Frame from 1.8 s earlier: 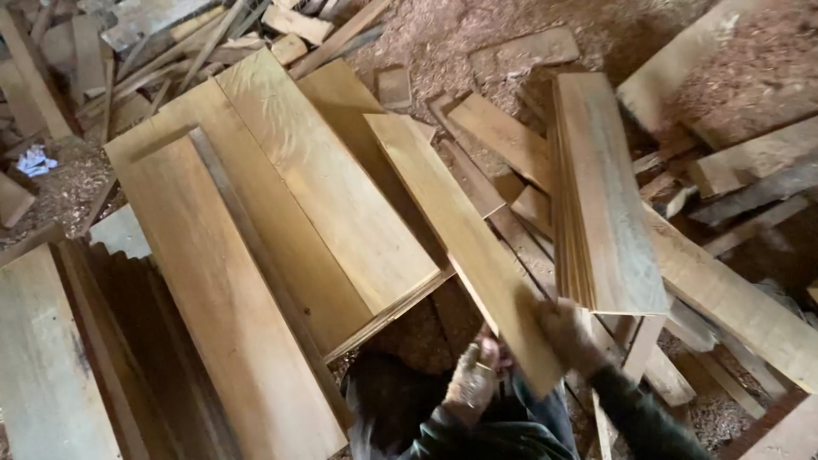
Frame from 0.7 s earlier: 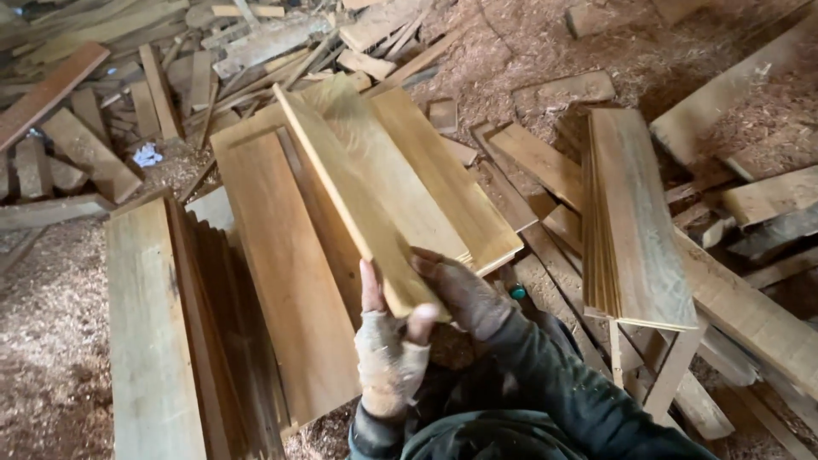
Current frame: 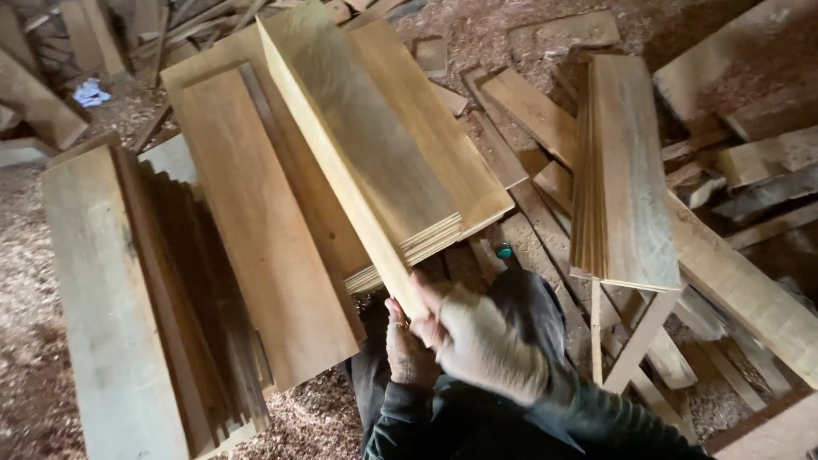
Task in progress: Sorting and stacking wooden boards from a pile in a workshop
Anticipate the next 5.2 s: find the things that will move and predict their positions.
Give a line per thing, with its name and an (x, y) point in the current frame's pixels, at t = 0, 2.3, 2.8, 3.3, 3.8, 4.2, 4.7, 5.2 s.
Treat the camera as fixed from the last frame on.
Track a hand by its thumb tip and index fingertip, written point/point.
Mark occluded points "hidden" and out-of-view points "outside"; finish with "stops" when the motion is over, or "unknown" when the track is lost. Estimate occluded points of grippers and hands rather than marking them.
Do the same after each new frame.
reddish-brown speckled wooden board: (348, 181) (604, 238) (668, 199) (639, 167) stops
golden wooden board with grey end: (431, 124) (431, 124) (431, 124) (431, 124) (425, 116) (436, 82) (441, 99) (473, 156)
left hand: (385, 304)/(414, 283) (572, 264)/(592, 262) (507, 288)/(497, 284) (492, 316)/(486, 299) (436, 302)/(431, 302) (442, 280)/(436, 284) (442, 291)/(437, 290) (558, 334)/(521, 256)
right hand: (417, 316)/(413, 294) (690, 360)/(663, 326) (728, 272)/(726, 251) (555, 260)/(550, 245) (505, 203)/(495, 181) (511, 183)/(495, 154) (499, 150)/(497, 150) (529, 208)/(505, 233)

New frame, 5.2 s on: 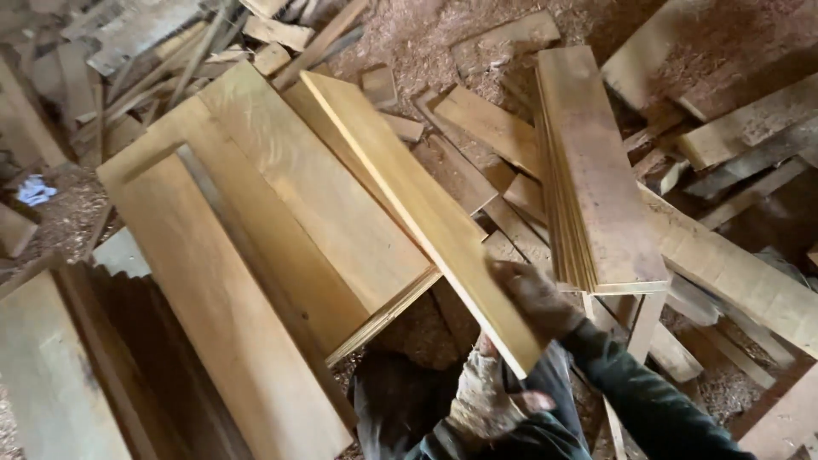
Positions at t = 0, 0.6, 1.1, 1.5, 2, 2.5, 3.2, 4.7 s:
golden wooden board with grey end: (424, 220) (291, 215) (285, 211) (283, 234) (164, 284) (143, 289) (194, 279) (575, 217)
left hand: (543, 396)/(492, 313) (386, 321)/(305, 298) (377, 317)/(296, 281) (402, 345)/(306, 308) (293, 405)/(194, 394) (282, 399)/(163, 390) (336, 411)/(253, 395) (483, 375)/(478, 355)
right hand: (491, 261)/(474, 285) (351, 276)/(335, 283) (343, 276)/(325, 262) (331, 277)/(327, 284) (248, 333)/(254, 346) (251, 402)/(233, 385) (296, 337)/(290, 351) (649, 304)/(641, 316)

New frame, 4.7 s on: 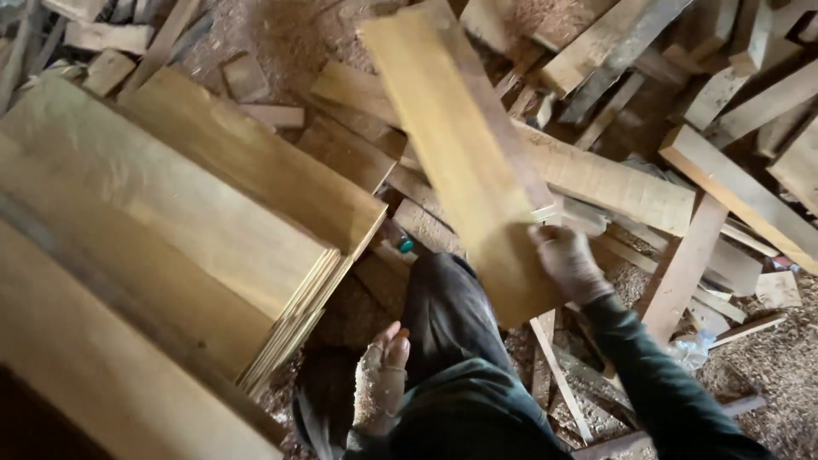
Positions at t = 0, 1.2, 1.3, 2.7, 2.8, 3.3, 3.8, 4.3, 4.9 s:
golden wooden board with grey end: (458, 166) (481, 109) stops
pale yellow wooden board: (256, 160) (256, 160) (256, 160) (295, 162) (318, 174) (236, 215) (132, 246) (121, 231) (36, 311)
left hand: (401, 341)/(397, 324) (400, 319)/(400, 309) (398, 320)/(398, 310) (361, 332)/(358, 327) (376, 334)/(373, 326) (446, 362)/(356, 307) (254, 328)/(144, 324) (249, 329)/(131, 319) (227, 411)/(101, 439)
right hand: (533, 229)/(530, 241) (556, 142)/(551, 141) (516, 147)/(532, 161) (390, 177)/(388, 180) (396, 177)/(396, 181) (351, 256)/(337, 265) (183, 298)/(213, 305) (199, 285)/(215, 294) (151, 369)/(168, 396)

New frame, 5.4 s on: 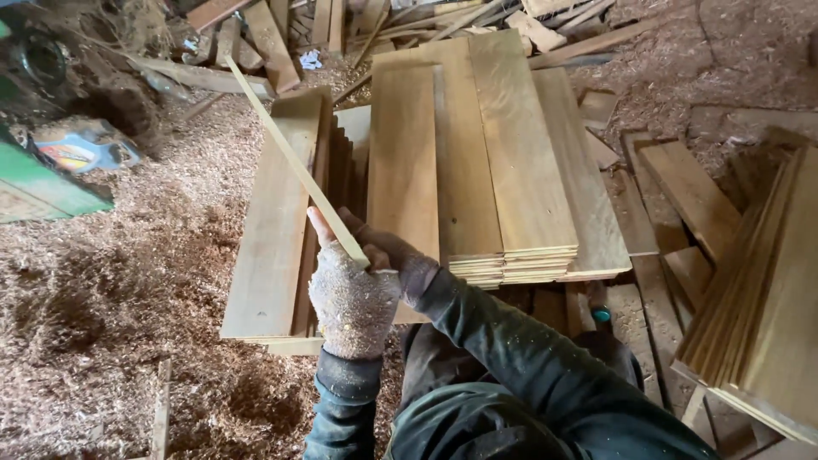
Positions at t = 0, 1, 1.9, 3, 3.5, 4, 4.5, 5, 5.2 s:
pale yellow wooden board: (297, 164) (409, 181) stops
light tan grained wooden board: (582, 172) (582, 172) (600, 145) (611, 243) (535, 183) (505, 178) stops
left hand: (370, 255)/(308, 209) (438, 319)/(428, 322) (517, 344)/(508, 351) (559, 369)/(552, 361) (575, 340)/(559, 287) (535, 315)/(514, 276) (527, 296)/(515, 268) (538, 303)/(517, 275) (546, 317)/(521, 270)
right hand: (357, 223)/(333, 252) (438, 242)/(451, 247) (622, 256)/(627, 243) (668, 323)/(667, 350) (565, 277)/(543, 282) (525, 273)/(503, 286) (526, 269)/(505, 285) (515, 271)/(502, 287) (521, 267)/(506, 284)

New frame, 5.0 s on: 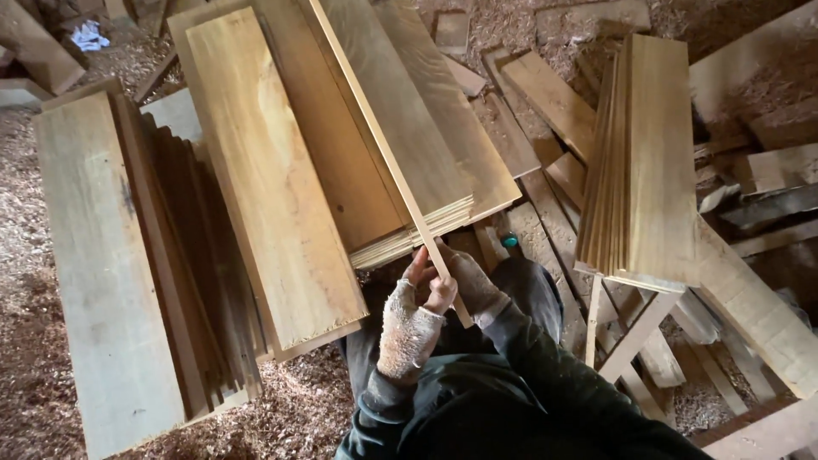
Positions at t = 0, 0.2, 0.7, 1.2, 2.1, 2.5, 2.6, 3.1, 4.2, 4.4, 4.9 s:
light tan grained wooden board: (383, 147) (379, 148) (404, 146) (408, 145) (366, 123) (366, 79) (365, 76) (362, 74) (276, 109) (217, 98) (208, 107)
left hand: (453, 278)/(425, 249) (465, 292)/(427, 245) (420, 283)/(397, 259) (426, 306)/(409, 284) (429, 264)/(404, 236) (427, 196)/(393, 163) (426, 192)/(392, 158) (417, 180)/(377, 143) (356, 216)/(275, 158) (325, 197)/(238, 141) (319, 224)/(216, 159)
right hand: (422, 243)/(414, 261) (427, 238)/(418, 258) (464, 230)/(462, 213) (492, 273)/(486, 244) (412, 200)/(391, 222) (406, 171)/(385, 188) (405, 170)/(383, 186) (397, 165)/(377, 179) (319, 214)/(309, 202) (297, 193)/(287, 192) (302, 188)/(282, 195)

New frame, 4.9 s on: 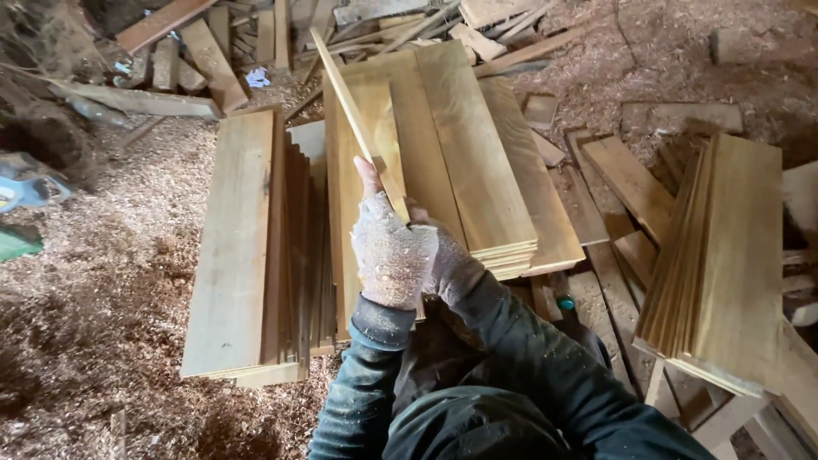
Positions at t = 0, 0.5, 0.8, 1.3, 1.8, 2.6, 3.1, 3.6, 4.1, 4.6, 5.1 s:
light tan grained wooden board: (358, 125) (360, 122) (360, 122) (361, 130) (365, 132) (376, 129) (374, 132) (418, 121) (726, 239) (778, 276) (759, 263)
left hand: (412, 221)/(358, 157) (414, 213)/(362, 152) (416, 221)/(366, 162) (415, 226)/(370, 168) (416, 229)/(376, 179) (430, 233)/(390, 179) (430, 232)/(388, 180) (468, 247)/(428, 205) (683, 385)/(661, 385) (753, 400)/(740, 412) (569, 354)/(562, 355)
right hand: (400, 199)/(381, 203) (402, 212)/(385, 218) (409, 212)/(393, 218) (408, 217)/(402, 218) (410, 231)/(406, 225) (410, 229)/(404, 228) (411, 252)/(410, 240) (450, 211)/(435, 206) (751, 344)/(737, 335) outside (589, 276)/(604, 259)

